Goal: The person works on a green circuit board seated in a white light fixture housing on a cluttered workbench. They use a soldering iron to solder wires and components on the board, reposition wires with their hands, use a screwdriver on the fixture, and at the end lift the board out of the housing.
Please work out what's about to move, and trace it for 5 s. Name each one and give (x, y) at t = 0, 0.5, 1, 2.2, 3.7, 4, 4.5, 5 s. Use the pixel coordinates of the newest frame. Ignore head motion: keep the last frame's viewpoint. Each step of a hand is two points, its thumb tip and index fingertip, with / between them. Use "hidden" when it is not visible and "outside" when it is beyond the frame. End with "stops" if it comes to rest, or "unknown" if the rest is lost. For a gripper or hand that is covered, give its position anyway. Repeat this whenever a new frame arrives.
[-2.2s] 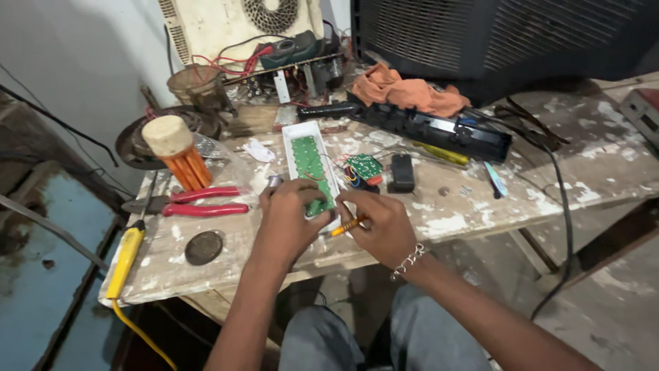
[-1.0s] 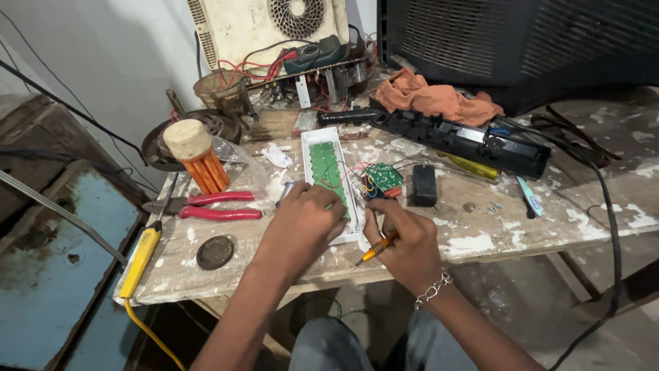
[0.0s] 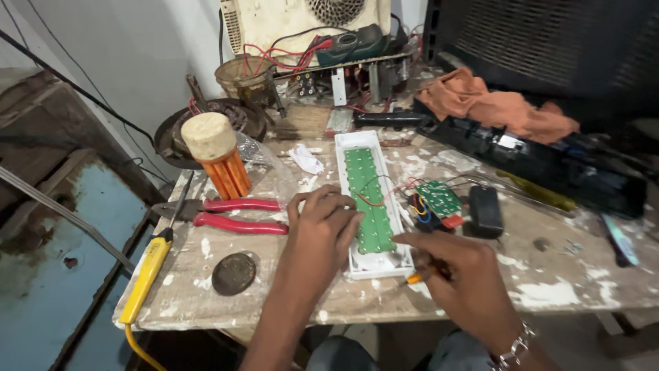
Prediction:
orange precision screwdriver: (416, 278) (432, 306) (423, 298) (404, 274) (418, 256) (368, 239) (359, 272) (356, 269)
left hand: (358, 221)/(355, 216) (364, 224)/(361, 219) (364, 227)/(366, 214) (355, 222)/(351, 215) (388, 265)/(389, 242) (334, 226)/(332, 233) (341, 242)/(331, 249) (340, 237)/(328, 249)
right hand: (427, 266)/(398, 232) (442, 293)/(406, 253) (438, 287)/(404, 247) (395, 248)/(399, 236) (422, 258)/(430, 241) (433, 254)/(445, 238) (578, 234)/(578, 221) (553, 260)/(545, 250)

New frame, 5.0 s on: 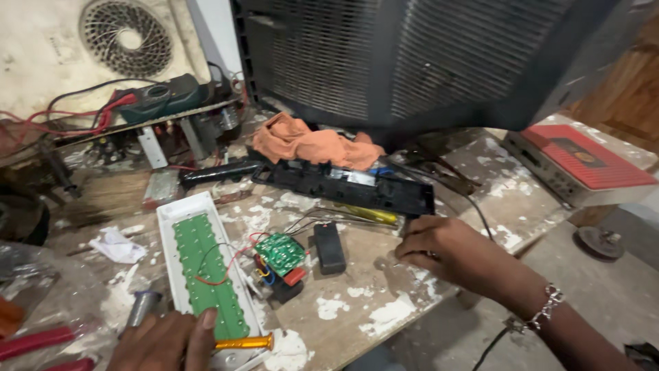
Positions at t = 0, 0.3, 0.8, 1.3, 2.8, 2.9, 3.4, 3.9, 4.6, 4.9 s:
orange precision screwdriver: (239, 343) (241, 335) (234, 310) (238, 305) (236, 282) (244, 294) (251, 325) (253, 321) (266, 341) (257, 346)
left hand: (210, 313)/(199, 334) (214, 309)/(202, 328) (188, 295)/(193, 308) (191, 291)/(195, 308) (246, 287)/(210, 308) (249, 297)/(217, 303) (258, 315)/(235, 314) (252, 345)/(232, 319) (232, 351)/(228, 332) (222, 365)/(211, 347)
right hand: (405, 263)/(398, 255) (409, 263)/(405, 253) (423, 256)/(419, 249) (427, 247)/(429, 238) (312, 303)/(306, 285) (316, 306)/(304, 288) (304, 320)/(290, 314) (312, 318)/(290, 314) (311, 319)/(292, 313) (308, 314)/(285, 311)

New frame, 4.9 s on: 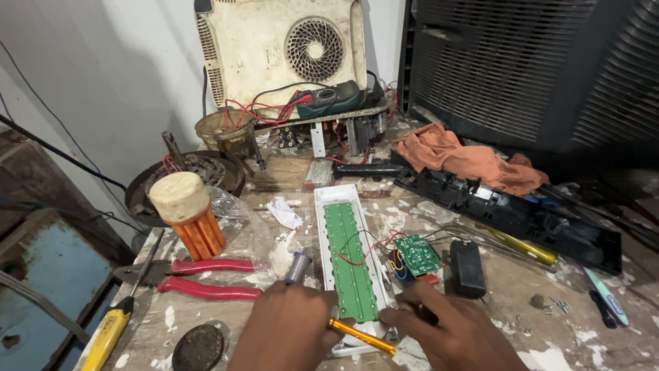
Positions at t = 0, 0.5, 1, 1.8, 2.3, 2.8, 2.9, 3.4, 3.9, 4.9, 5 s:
orange precision screwdriver: (359, 335) (361, 351) (351, 347) (338, 351) (362, 347) (356, 330) (356, 327) (343, 300) (336, 293) (354, 323) (354, 323)
long green circuit board: (349, 262) (349, 262) (349, 250) (351, 246) stops
left hand: (328, 338)/(322, 319) (340, 335)/(320, 322) (339, 305)/(328, 284) (324, 309)/(321, 299) (352, 313)/(347, 303) (340, 311)/(338, 283) (340, 303)/(336, 280) (325, 294)/(317, 273) (316, 274)/(311, 281) (362, 321)/(334, 275) (363, 318)/(334, 276)
right hand: (414, 326)/(391, 314) (410, 331)/(390, 305) (423, 329)/(403, 306) (425, 330)/(405, 307) (423, 320)/(406, 295) (422, 314)/(410, 285) (419, 314)/(412, 289) (417, 301)/(412, 277) (381, 289)/(317, 193) (336, 238)/(309, 184) (335, 236)/(309, 184)

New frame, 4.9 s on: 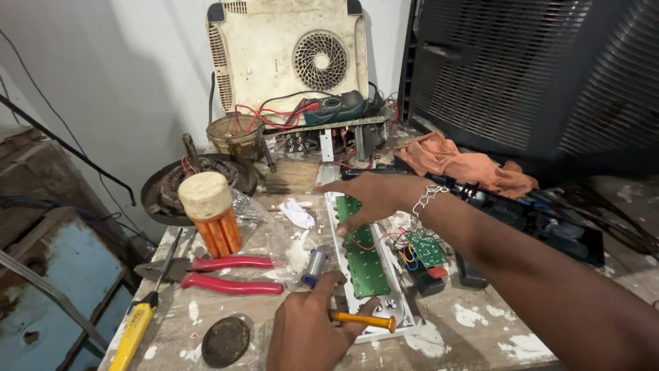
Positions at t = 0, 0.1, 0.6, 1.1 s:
right hand: (341, 239)/(314, 187) (340, 236)/(313, 188) (349, 242)/(325, 201) (355, 232)/(337, 195)

